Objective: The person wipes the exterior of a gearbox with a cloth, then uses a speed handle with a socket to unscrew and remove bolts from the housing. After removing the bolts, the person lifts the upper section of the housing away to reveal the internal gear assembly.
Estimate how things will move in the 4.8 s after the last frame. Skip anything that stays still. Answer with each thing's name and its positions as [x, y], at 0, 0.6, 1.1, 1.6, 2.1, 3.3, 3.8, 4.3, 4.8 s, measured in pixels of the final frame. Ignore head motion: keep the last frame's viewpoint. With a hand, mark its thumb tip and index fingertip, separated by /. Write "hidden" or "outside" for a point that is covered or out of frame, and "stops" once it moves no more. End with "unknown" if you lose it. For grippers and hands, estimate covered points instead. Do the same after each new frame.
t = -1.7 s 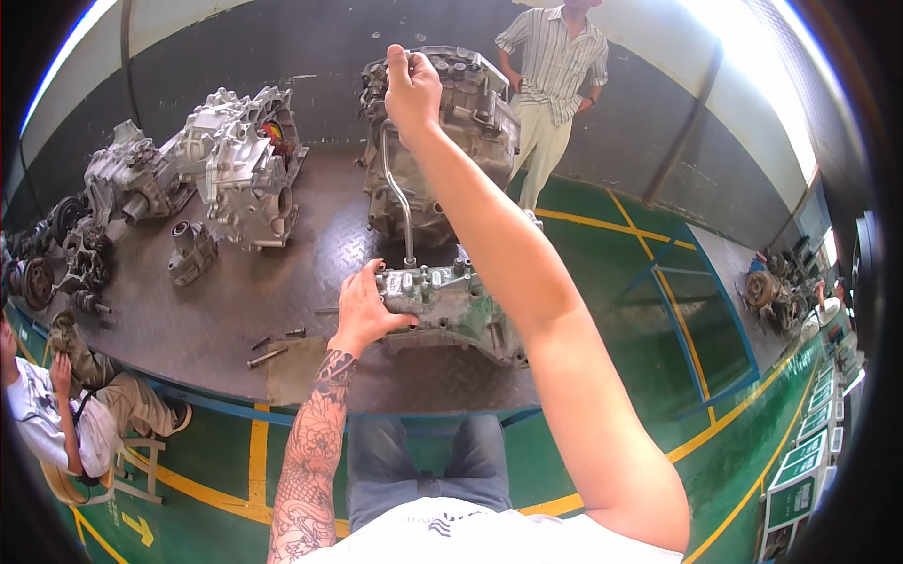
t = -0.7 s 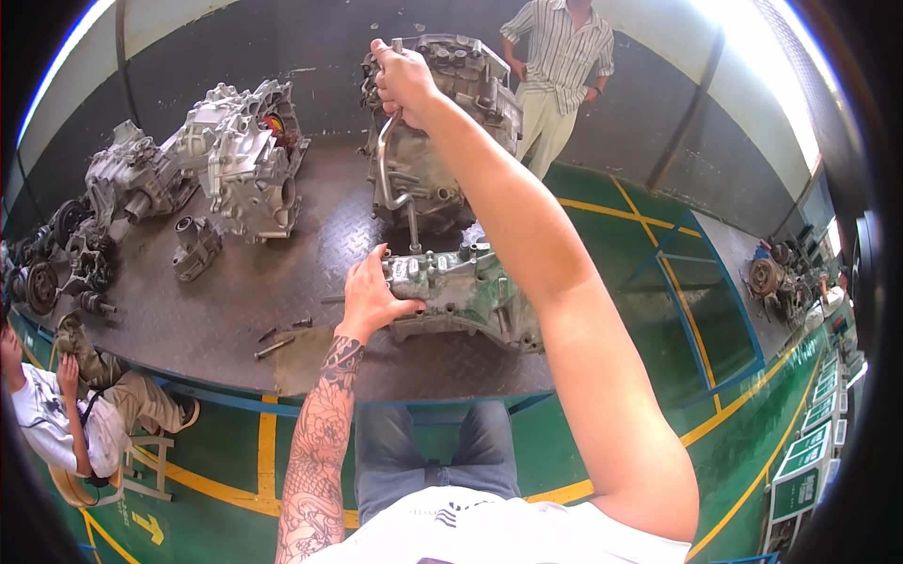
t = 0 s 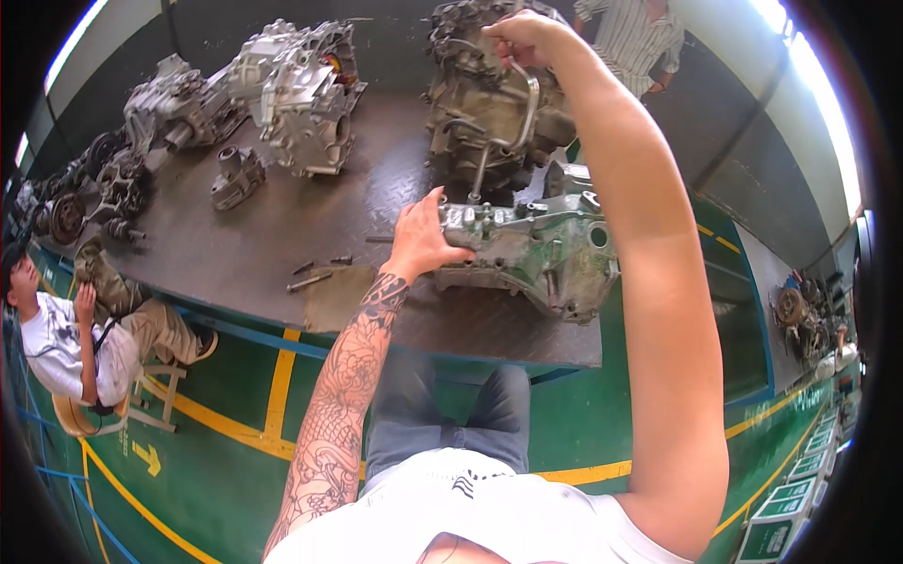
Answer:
chrome speed handle with socket: [533, 93] [520, 111] [491, 105] [547, 89] [473, 98] [500, 102] [495, 118] [509, 108] [496, 130]
right hand: [487, 31]/[492, 39] [506, 15]/[516, 23] [529, 16]/[537, 42] [467, 64]/[492, 70] [503, 27]/[498, 36] [474, 52]/[499, 65] [477, 89]/[489, 97] [493, 63]/[501, 83] [490, 74]/[510, 107]

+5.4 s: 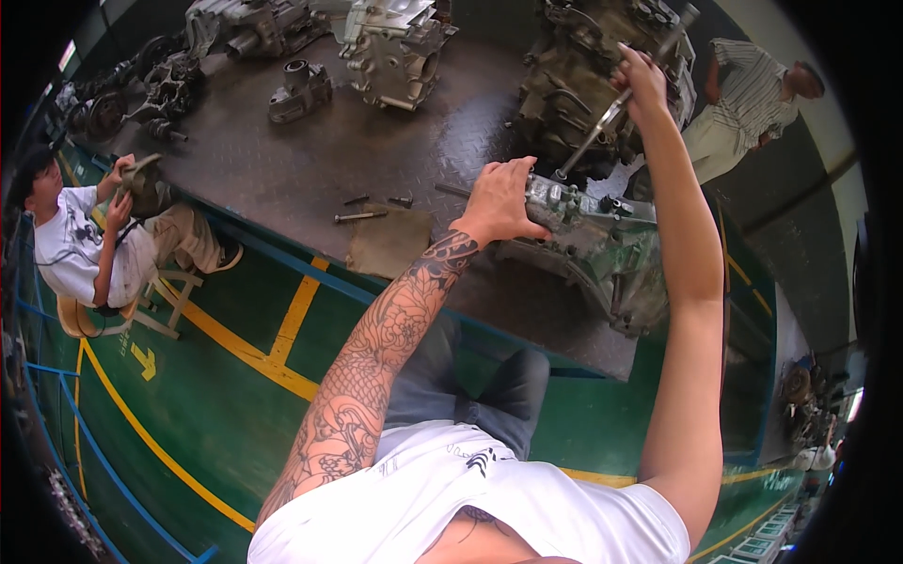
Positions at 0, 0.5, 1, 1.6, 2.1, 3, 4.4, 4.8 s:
chrome speed handle with socket: [622, 96] [582, 81] [573, 88] [639, 109] [564, 108] [704, 472] [661, 503] [657, 505]
left hand: [547, 232]/[534, 158] [547, 233]/[534, 158] [547, 233]/[535, 159] [546, 233]/[536, 160] [540, 233]/[531, 160] [545, 169]/[540, 165] [544, 172]/[521, 164] [560, 156]/[532, 152]
right hand: [618, 45]/[624, 57] [574, 63]/[596, 80] [557, 20]/[561, 36] [628, 62]/[637, 81] [551, 26]/[565, 52] [758, 506]/[740, 513] [688, 510]/[669, 518] [688, 507]/[670, 514]

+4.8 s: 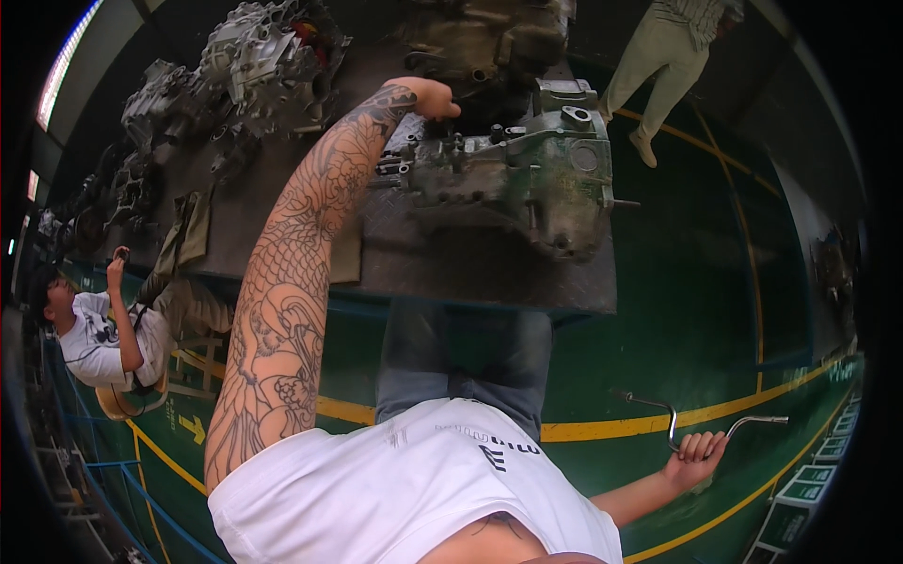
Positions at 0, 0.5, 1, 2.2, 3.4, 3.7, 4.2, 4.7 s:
chrome speed handle with socket: [691, 444] [695, 429] [689, 426] [668, 428] [519, 383] [580, 395] [612, 429] [619, 419]
dark steel bolt: [451, 121] [302, 173] hidden hidden [296, 224] stops
left hand: [455, 112]/[433, 120] [298, 173]/[295, 184] [293, 195]/[285, 199] [413, 193]/[432, 134] [449, 364]/[445, 359] [493, 154]/[503, 141] [569, 61]/[547, 101] [570, 66]/[530, 80]
right hand: [729, 439]/[710, 452] [730, 418]/[713, 433] [727, 411]/[710, 426] [696, 417]/[681, 434] [585, 355]/[571, 383] [618, 401]/[609, 411] [638, 440]/[623, 449] [633, 427]/[618, 438]

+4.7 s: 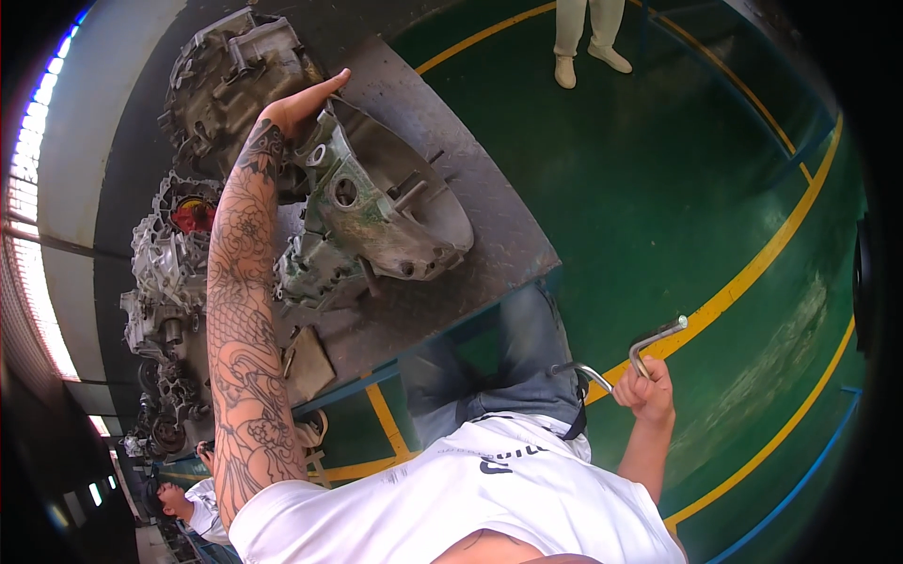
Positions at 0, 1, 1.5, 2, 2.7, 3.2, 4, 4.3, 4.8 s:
chrome speed handle with socket: [628, 378] [645, 362] [650, 354] [651, 344] [653, 308] [558, 379] [287, 354] [256, 346] [267, 335]
short steel bolt: hidden hidden hidden [320, 97] [288, 362] [301, 362] stops
left hand: [343, 74]/[340, 109] [344, 117]/[356, 115] [356, 119]/[370, 116] [316, 90]/[324, 90] [279, 361]/[282, 356] [359, 387]/[347, 369] [318, 403]/[322, 409] [278, 381]/[276, 386] [278, 372]/[272, 371]
right hand: [645, 384]/[642, 395] [652, 358]/[654, 379] [655, 348]/[656, 373] [653, 338]/[654, 364] [651, 309]/[662, 335] [549, 402]/[575, 397] [443, 397]/[441, 388] [502, 370]/[499, 368] [547, 348]/[540, 348]

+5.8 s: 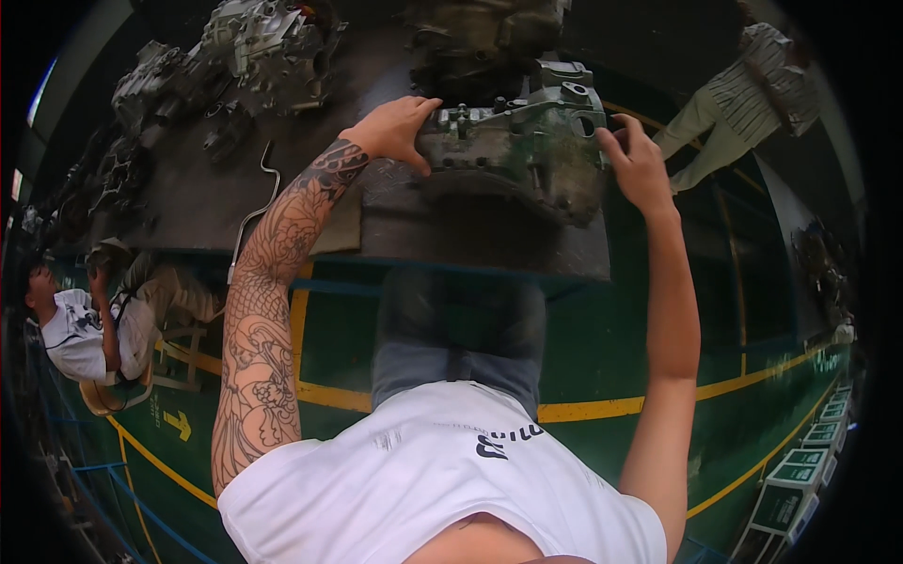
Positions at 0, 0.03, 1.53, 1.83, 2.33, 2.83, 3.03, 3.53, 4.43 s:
greenish upper gearbox housing half: [525, 147] [525, 147] [520, 147] [521, 145] [538, 114] [493, 135] [399, 150] [205, 211] [202, 197]
left hand: [423, 162]/[435, 96] [424, 165]/[441, 98] [428, 176]/[420, 103] [425, 173]/[423, 111] [426, 149]/[415, 81] [387, 190]/[356, 117] [341, 239]/[297, 184] [215, 297]/[173, 274] [204, 264]/[166, 250]
right hand: [606, 136]/[618, 128] [598, 132]/[612, 127] [594, 162]/[593, 170] [589, 159]/[588, 168] [621, 135]/[621, 145] [602, 157]/[605, 155] [505, 152]/[512, 154] [245, 163]/[258, 169] [231, 158]/[253, 154]

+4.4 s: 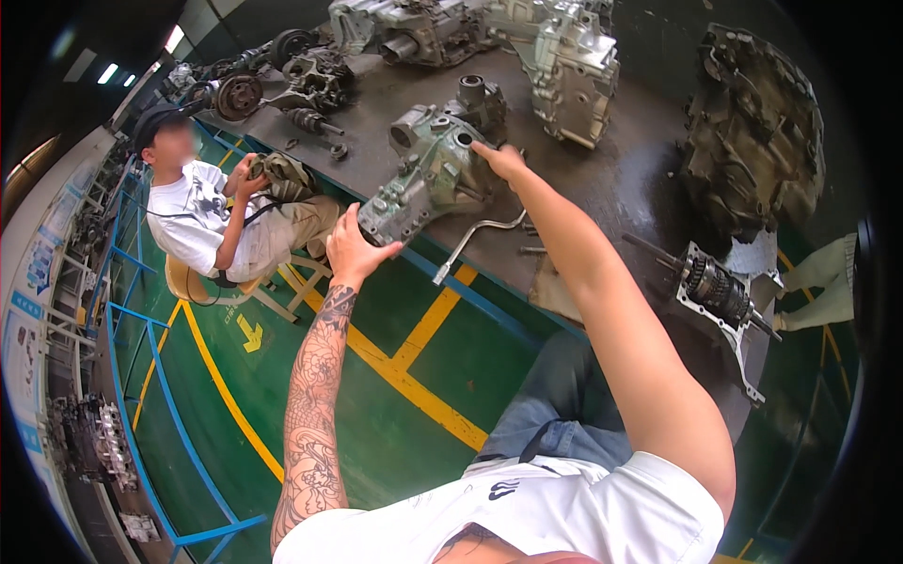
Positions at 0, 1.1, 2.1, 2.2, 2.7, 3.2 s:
greenish upper gearbox housing half: [430, 172] [466, 153] stops
left hand: [396, 242]/[356, 202] [516, 244]/[502, 207] [660, 286]/[646, 249] stops
right hand: [474, 144]/[493, 151] [660, 424]/[651, 418] [752, 309]/[758, 314] [747, 310]/[753, 323] [739, 324]/[751, 327] [740, 329]/[755, 328]

